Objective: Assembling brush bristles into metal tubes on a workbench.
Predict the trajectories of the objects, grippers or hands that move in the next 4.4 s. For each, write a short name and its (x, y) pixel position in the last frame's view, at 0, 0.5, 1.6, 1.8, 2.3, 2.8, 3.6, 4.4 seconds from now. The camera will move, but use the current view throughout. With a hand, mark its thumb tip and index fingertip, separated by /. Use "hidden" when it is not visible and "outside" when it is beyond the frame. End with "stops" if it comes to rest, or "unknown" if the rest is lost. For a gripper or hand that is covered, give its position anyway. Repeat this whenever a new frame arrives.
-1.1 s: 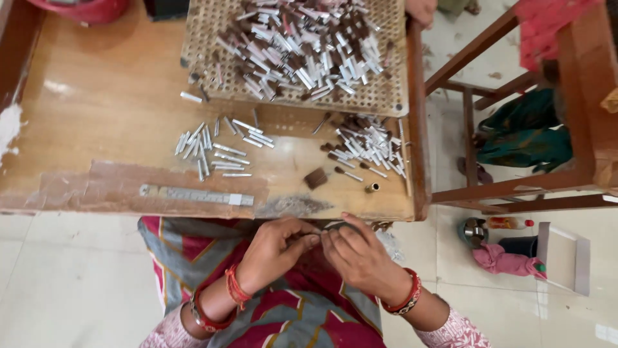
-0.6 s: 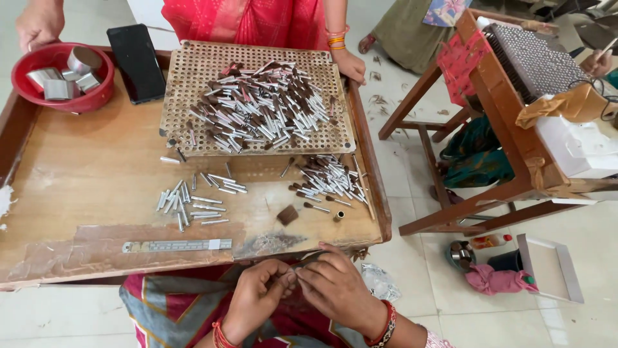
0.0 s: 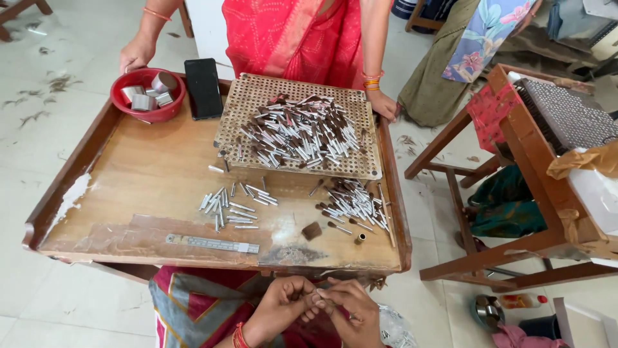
small brass cylindrical mold: (360, 238) (360, 238) (311, 269) (302, 274) (295, 273) (295, 276) (301, 273) (304, 260)
small tuft of brown bristles: hidden hidden (326, 274) (316, 275) (306, 276) hidden hidden hidden
left hand: (315, 294)/(318, 299) (320, 285)/(319, 285) (309, 279)/(309, 261) (299, 283)/(296, 268) (294, 282)/(292, 268) (294, 286)/(292, 265) (295, 284)/(289, 256) (247, 236)/(242, 233)
right hand: (322, 303)/(322, 290) (352, 289)/(353, 284) (339, 275)/(337, 272) (326, 276)/(323, 272) (313, 279)/(312, 273) (303, 290)/(305, 261) (302, 282)/(306, 255) (305, 267)/(307, 257)

